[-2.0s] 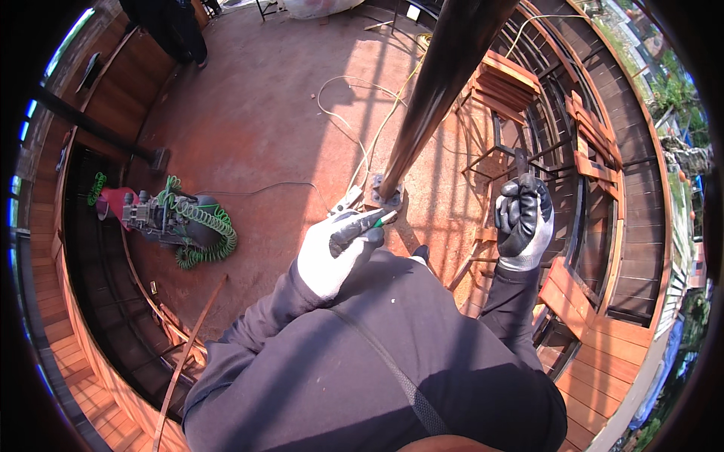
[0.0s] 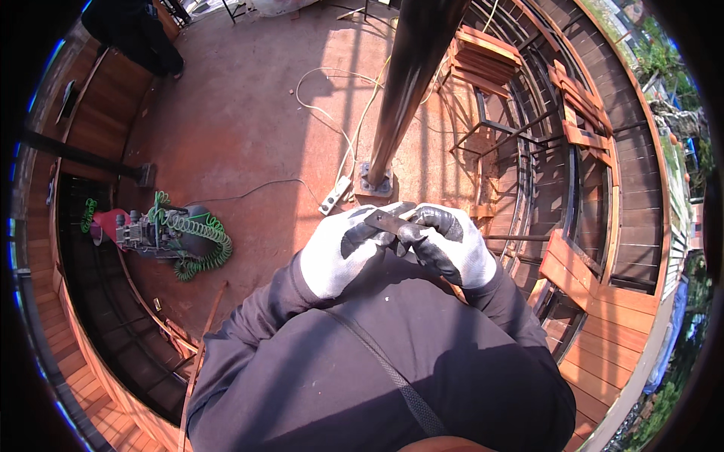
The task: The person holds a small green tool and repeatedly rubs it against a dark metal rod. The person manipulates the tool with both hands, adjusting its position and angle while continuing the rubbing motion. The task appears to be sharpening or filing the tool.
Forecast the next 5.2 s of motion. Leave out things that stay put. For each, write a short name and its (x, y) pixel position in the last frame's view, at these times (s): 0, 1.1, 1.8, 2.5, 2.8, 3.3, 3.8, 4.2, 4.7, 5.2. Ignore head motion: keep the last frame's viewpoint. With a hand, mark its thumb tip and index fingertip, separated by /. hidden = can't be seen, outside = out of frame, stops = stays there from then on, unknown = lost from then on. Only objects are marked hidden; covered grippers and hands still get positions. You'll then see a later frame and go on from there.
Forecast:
green carpenter's pencil: (390, 211) (381, 209) (381, 211) (366, 202) (347, 204) (314, 215) (324, 202) (320, 197) (318, 196) (333, 194)
dark metal blade: (397, 226) (391, 222) (392, 224) (397, 213) (378, 214) (369, 209) (368, 239) (371, 224) (369, 223) (369, 213)
left hand: (383, 248)/(405, 224) (377, 239)/(394, 224) (371, 243)/(389, 220) (372, 218)/(385, 202) (359, 215)/(370, 204) (294, 178)/(319, 162) (291, 177)/(314, 161) (284, 175)/(309, 167) (283, 180)/(308, 169) (310, 183)/(345, 163)
right hand: (410, 230)/(402, 239) (406, 224)/(398, 232) (413, 220)/(403, 225) (404, 220)/(400, 227) (386, 217)/(386, 230) (379, 227)/(374, 224) (374, 244)/(368, 239) (381, 229)/(379, 239) (379, 233)/(380, 238) (382, 221)/(378, 232)

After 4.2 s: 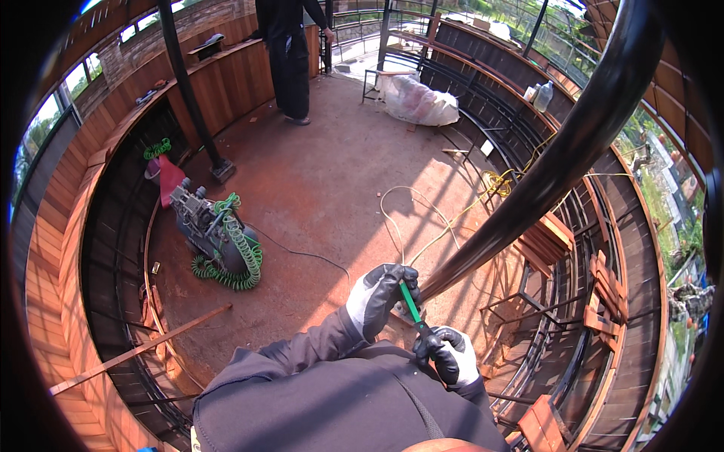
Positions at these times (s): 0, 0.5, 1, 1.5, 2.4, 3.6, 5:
green carpenter's pencil: (408, 299) (406, 299) (418, 303) (268, 189) (426, 296) (288, 205) (247, 79)
dark metal blade: (427, 334) (426, 333) (428, 327) (426, 337) (449, 326) (302, 182) (254, 65)
left hand: (396, 273)/(411, 277) (392, 275)/(407, 277) (412, 287)/(433, 286) (249, 161)/(266, 150) (425, 300)/(436, 301) (295, 197)/(298, 195) (247, 80)/(248, 79)
right hand: (434, 340)/(424, 347) (433, 342)/(425, 347) (435, 336)/(425, 342) (429, 343)/(421, 349) (453, 329)/(442, 337) (305, 177)/(296, 171) (256, 63)/(251, 67)

